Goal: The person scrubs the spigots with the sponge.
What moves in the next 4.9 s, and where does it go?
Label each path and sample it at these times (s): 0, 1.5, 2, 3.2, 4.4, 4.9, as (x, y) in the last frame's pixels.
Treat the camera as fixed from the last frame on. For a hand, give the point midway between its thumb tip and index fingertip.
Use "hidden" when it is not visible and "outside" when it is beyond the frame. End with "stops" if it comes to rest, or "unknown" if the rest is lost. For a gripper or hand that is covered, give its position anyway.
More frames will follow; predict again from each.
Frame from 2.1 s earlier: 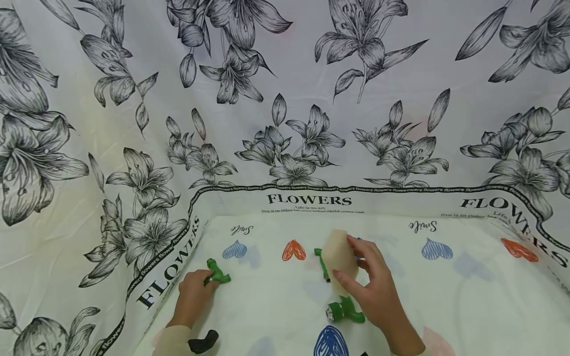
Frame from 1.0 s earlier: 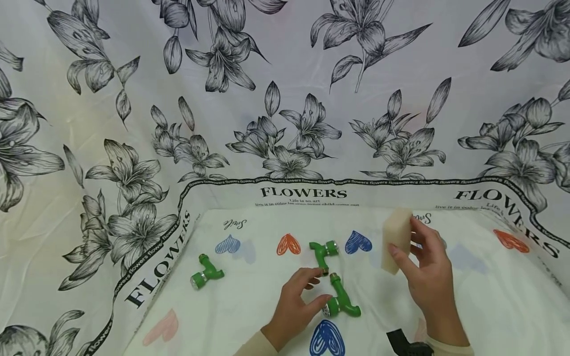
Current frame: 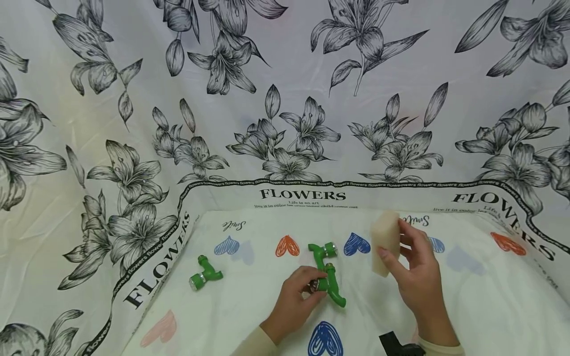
beige sponge: (386, 242) (339, 255) (335, 256) (341, 253) (324, 263) (339, 253)
green spigot with chrome knob: (330, 285) (313, 261) (311, 260) (314, 258) (306, 249) (312, 258)
left hand: (321, 285) (304, 250) (303, 247) (306, 250) (301, 245) (305, 250)
right hand: (384, 236) (333, 250) (330, 251) (335, 248) (319, 260) (333, 249)

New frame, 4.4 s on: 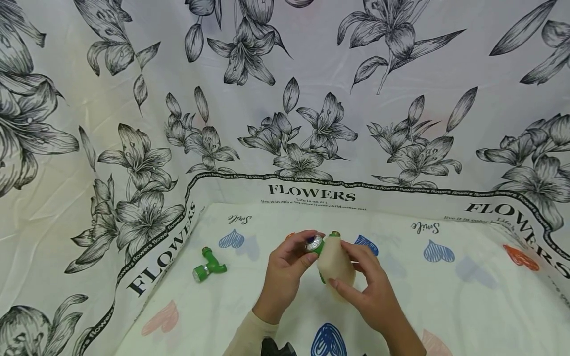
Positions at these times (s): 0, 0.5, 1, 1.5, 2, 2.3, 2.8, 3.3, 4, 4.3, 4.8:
beige sponge: (336, 265) (351, 256) (340, 263) (332, 266) (343, 265) (342, 266) (363, 250) (342, 266) (337, 273) (338, 272) (345, 265)
green spigot with chrome knob: (320, 250) (326, 259) (322, 259) (316, 251) (319, 250) (319, 253) (331, 260) (317, 257) (316, 254) (317, 255) (322, 263)
left hand: (313, 245) (317, 250) (315, 247) (311, 244) (299, 241) (303, 246) (312, 258) (303, 248) (300, 250) (300, 255) (306, 261)
right hand: (330, 262) (344, 251) (334, 256) (327, 264) (339, 258) (340, 259) (360, 243) (336, 258) (331, 264) (334, 263) (341, 257)

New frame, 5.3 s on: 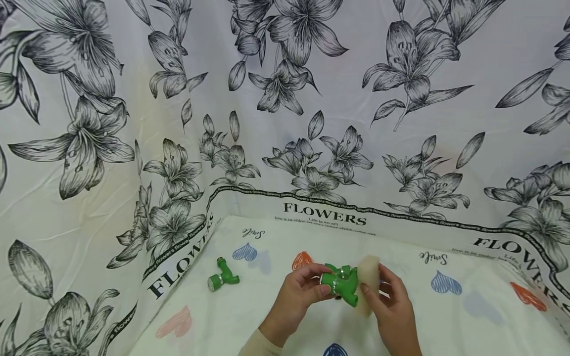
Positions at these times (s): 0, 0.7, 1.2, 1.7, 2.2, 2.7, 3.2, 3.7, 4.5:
beige sponge: (369, 282) (355, 291) (352, 296) (358, 288) (356, 290) (352, 291) (345, 291) (363, 283) (342, 295)
green spigot with chrome knob: (342, 284) (333, 279) (332, 277) (334, 281) (336, 281) (337, 281) (329, 288) (337, 288) (326, 282)
left hand: (327, 281) (320, 275) (318, 275) (319, 278) (321, 282) (330, 289) (331, 295) (332, 302) (329, 294)
right hand: (364, 274) (350, 282) (347, 285) (353, 279) (353, 278) (347, 280) (339, 284) (358, 274) (334, 288)

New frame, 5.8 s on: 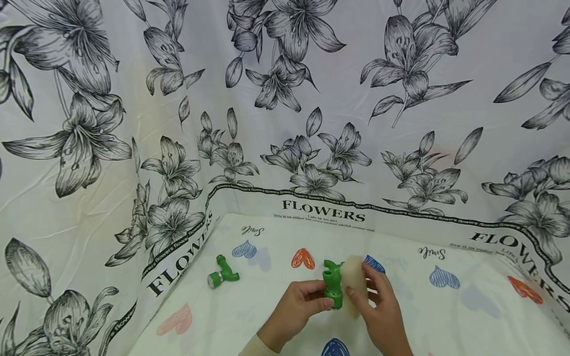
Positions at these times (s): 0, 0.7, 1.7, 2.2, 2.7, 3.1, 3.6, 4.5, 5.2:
beige sponge: (354, 284) (332, 294) (358, 277) (350, 282) (327, 306) (336, 298) (343, 298) (335, 305) (336, 298)
green spigot with chrome knob: (333, 286) (324, 267) (327, 275) (326, 273) (322, 267) (325, 267) (329, 273) (325, 271) (324, 272)
left hand: (331, 296) (320, 282) (324, 282) (323, 280) (315, 273) (315, 274) (321, 281) stops
right hand: (349, 274) (324, 290) (355, 270) (344, 272) (318, 296) (328, 288) (334, 283) (327, 288) (329, 286)

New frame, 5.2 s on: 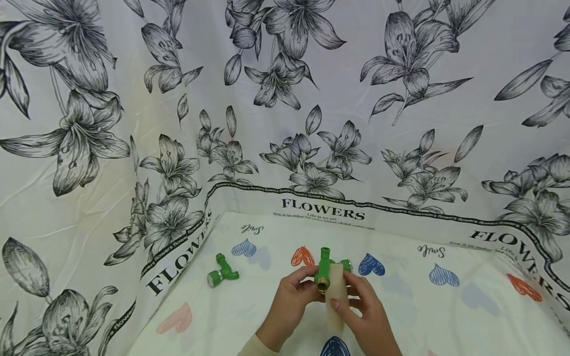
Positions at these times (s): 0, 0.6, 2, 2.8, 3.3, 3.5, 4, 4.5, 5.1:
left hand: (320, 279) (318, 277) (315, 272) (322, 281) (316, 272) (319, 277) (322, 284) (312, 270) (309, 273)

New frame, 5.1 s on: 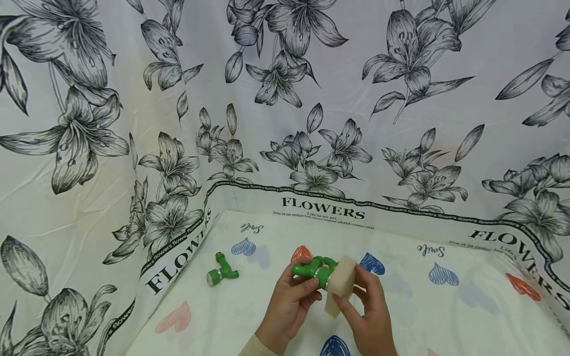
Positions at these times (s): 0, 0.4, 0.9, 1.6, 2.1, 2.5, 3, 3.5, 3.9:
beige sponge: (340, 285) (340, 286) (328, 294) (343, 284) (337, 290) (330, 294) (344, 285) (334, 290) (327, 293)
right hand: (339, 281) (337, 280) (325, 291) (341, 279) (334, 283) (325, 289) (342, 277) (330, 284) (323, 288)

